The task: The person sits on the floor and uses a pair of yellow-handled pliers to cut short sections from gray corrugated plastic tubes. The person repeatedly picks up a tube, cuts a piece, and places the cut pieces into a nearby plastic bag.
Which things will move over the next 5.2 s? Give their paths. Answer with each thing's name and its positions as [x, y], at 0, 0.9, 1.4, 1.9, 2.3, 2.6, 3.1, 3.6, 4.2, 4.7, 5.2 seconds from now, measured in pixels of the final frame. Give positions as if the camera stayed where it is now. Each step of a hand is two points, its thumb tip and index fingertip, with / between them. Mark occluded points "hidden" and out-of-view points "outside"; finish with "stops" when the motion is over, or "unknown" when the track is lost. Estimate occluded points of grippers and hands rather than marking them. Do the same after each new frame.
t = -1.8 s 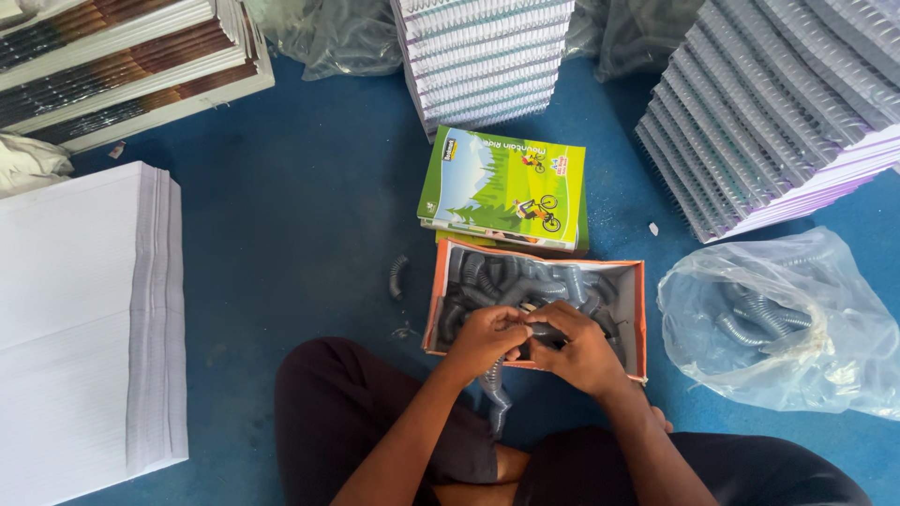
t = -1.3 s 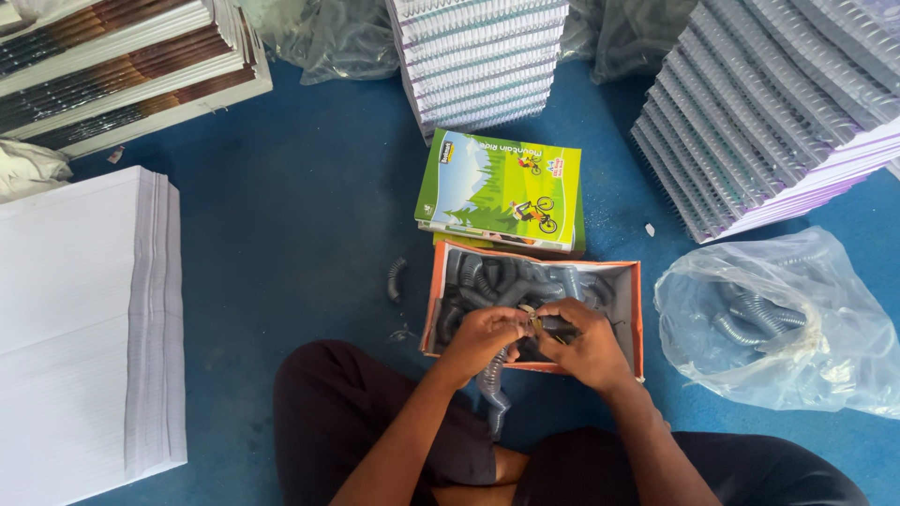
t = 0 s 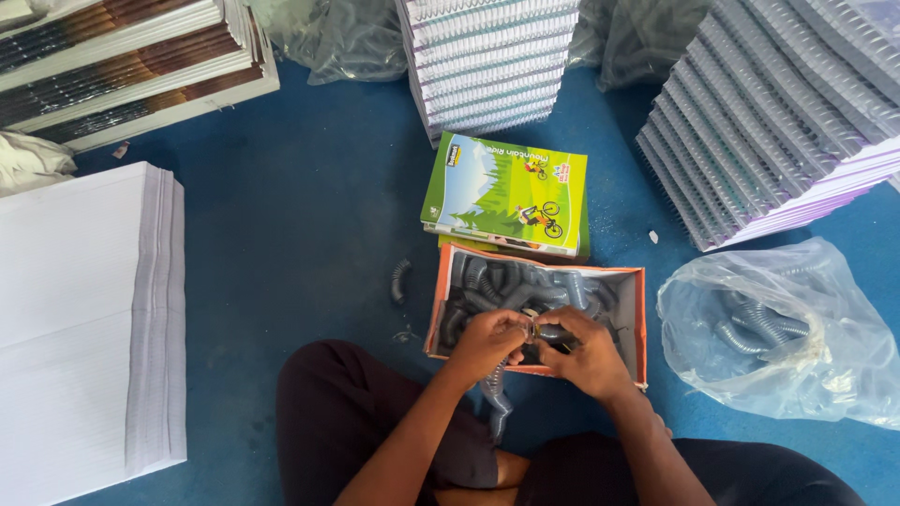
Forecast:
left hand: [524, 333]/[530, 327] [538, 342]/[534, 326] [538, 339]/[535, 325] [534, 347]/[533, 330] [528, 347]/[532, 330] [527, 347]/[528, 336] [530, 350]/[529, 338] [524, 351]/[530, 340] [518, 346]/[526, 334] [518, 334]/[517, 322] [514, 326]/[520, 323]
right hand: [540, 350]/[537, 324] [540, 354]/[543, 330] [541, 350]/[546, 324] [542, 354]/[548, 330] [549, 349]/[556, 327] [540, 355]/[548, 331] [530, 368]/[532, 336] [543, 356]/[545, 336] [519, 357]/[517, 337] [530, 337]/[527, 315] [545, 319]/[555, 290]

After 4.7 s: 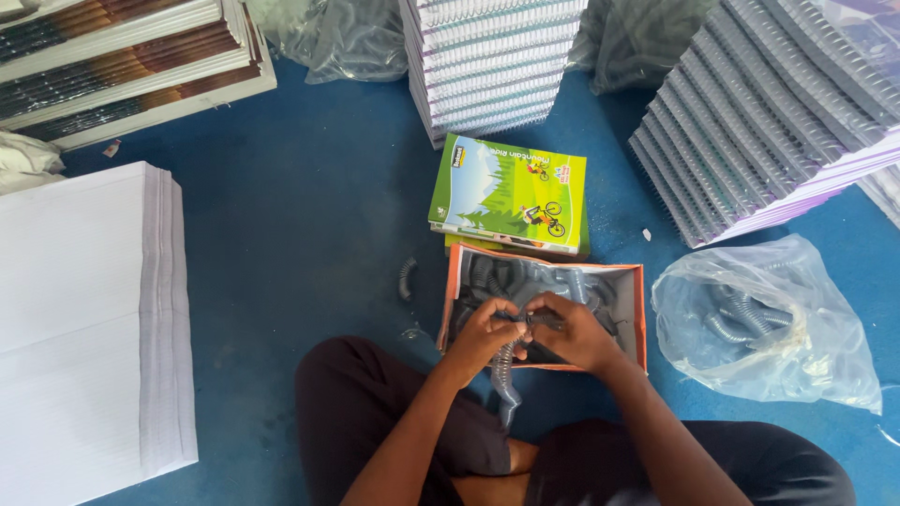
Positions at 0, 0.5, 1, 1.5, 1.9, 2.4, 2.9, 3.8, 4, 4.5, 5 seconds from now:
long gray coiled plastic tube: [502, 361] [503, 356] [501, 357] [502, 357] [502, 357] [502, 357] [502, 357] [502, 359] [504, 363] [498, 362] [523, 350]
left hand: [520, 328]/[518, 318] [516, 321]/[521, 318] [506, 311]/[509, 305] [507, 307]/[511, 303] [508, 308]/[510, 304] [507, 309]/[511, 304] [509, 312]/[513, 308] [525, 336]/[505, 300] [524, 332]/[516, 318] [509, 302]/[508, 297] [518, 278]/[527, 272]
right hand: [531, 331]/[528, 311] [545, 314]/[554, 286] [564, 348]/[569, 330] [564, 339]/[574, 322] [564, 343]/[573, 326] [564, 345]/[563, 322] [561, 347]/[559, 321] [555, 346]/[562, 319] [565, 339]/[574, 314] [563, 340]/[568, 308] [546, 335]/[544, 330]

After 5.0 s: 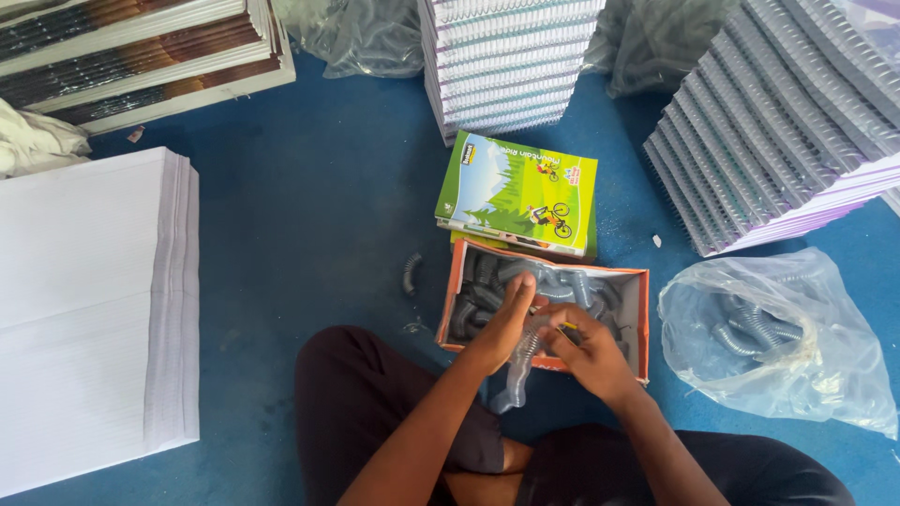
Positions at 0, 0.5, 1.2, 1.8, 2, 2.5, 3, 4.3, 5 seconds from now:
long gray coiled plastic tube: [525, 351] [552, 326] [533, 329] [520, 324] [520, 323] [518, 313] [517, 313] [517, 315] [509, 321]
left hand: [523, 278]/[533, 273] [561, 361]/[555, 346] [559, 336]/[548, 318] [546, 329]/[542, 313] [545, 331]/[543, 306] [542, 316]/[541, 303] [542, 309]/[542, 296] [545, 295]/[543, 288] [541, 295]/[546, 294]
right hand: [548, 337]/[547, 332] [621, 279]/[611, 288] [566, 323]/[558, 334] [559, 333]/[553, 322] [559, 327]/[549, 323] [567, 315]/[561, 314] [571, 302]/[563, 304] [548, 308]/[546, 287] [548, 314]/[548, 290]

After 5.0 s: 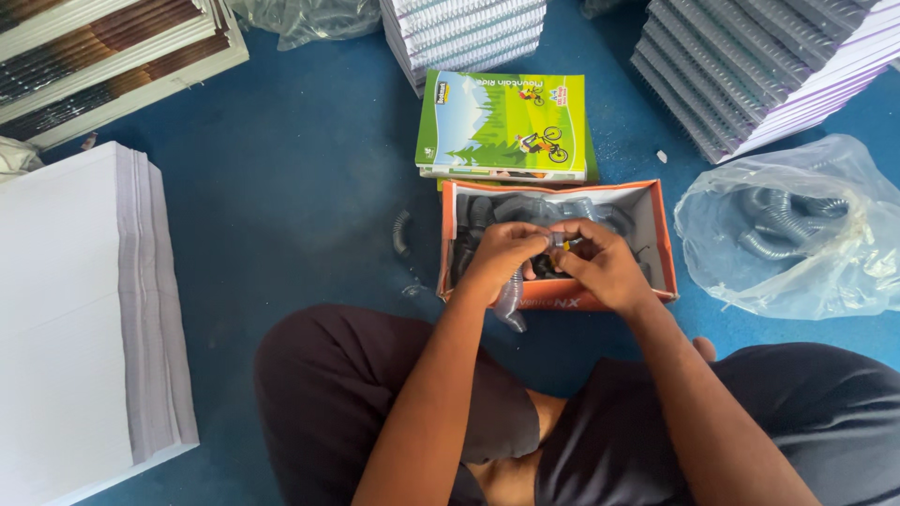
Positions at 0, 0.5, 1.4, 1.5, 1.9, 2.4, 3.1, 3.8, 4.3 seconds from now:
right hand: [556, 257]/[552, 232] [559, 253]/[558, 233] [557, 267]/[552, 234] [557, 261]/[554, 234] [565, 251]/[565, 228] [556, 265]/[553, 233] [568, 250]/[569, 225] [558, 263]/[552, 235] [569, 251]/[569, 224]

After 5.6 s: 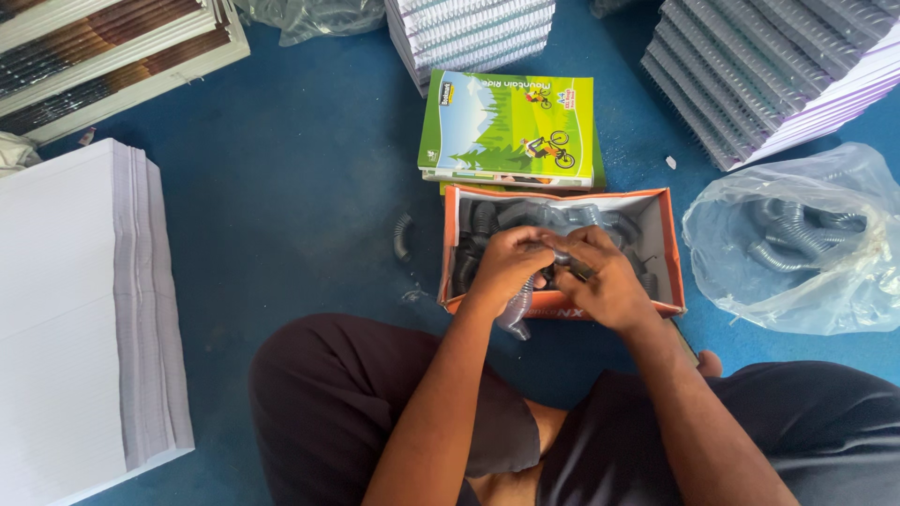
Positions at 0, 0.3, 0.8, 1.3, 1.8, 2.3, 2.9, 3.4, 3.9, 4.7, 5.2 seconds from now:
right hand: [562, 276]/[550, 238] [562, 270]/[561, 240] [577, 258]/[575, 233] [563, 268]/[555, 238] [571, 260]/[570, 233] [562, 266]/[560, 238] [572, 264]/[567, 237] [560, 269]/[560, 240] [574, 261]/[573, 233] [572, 259]/[576, 231] [566, 272]/[555, 239]

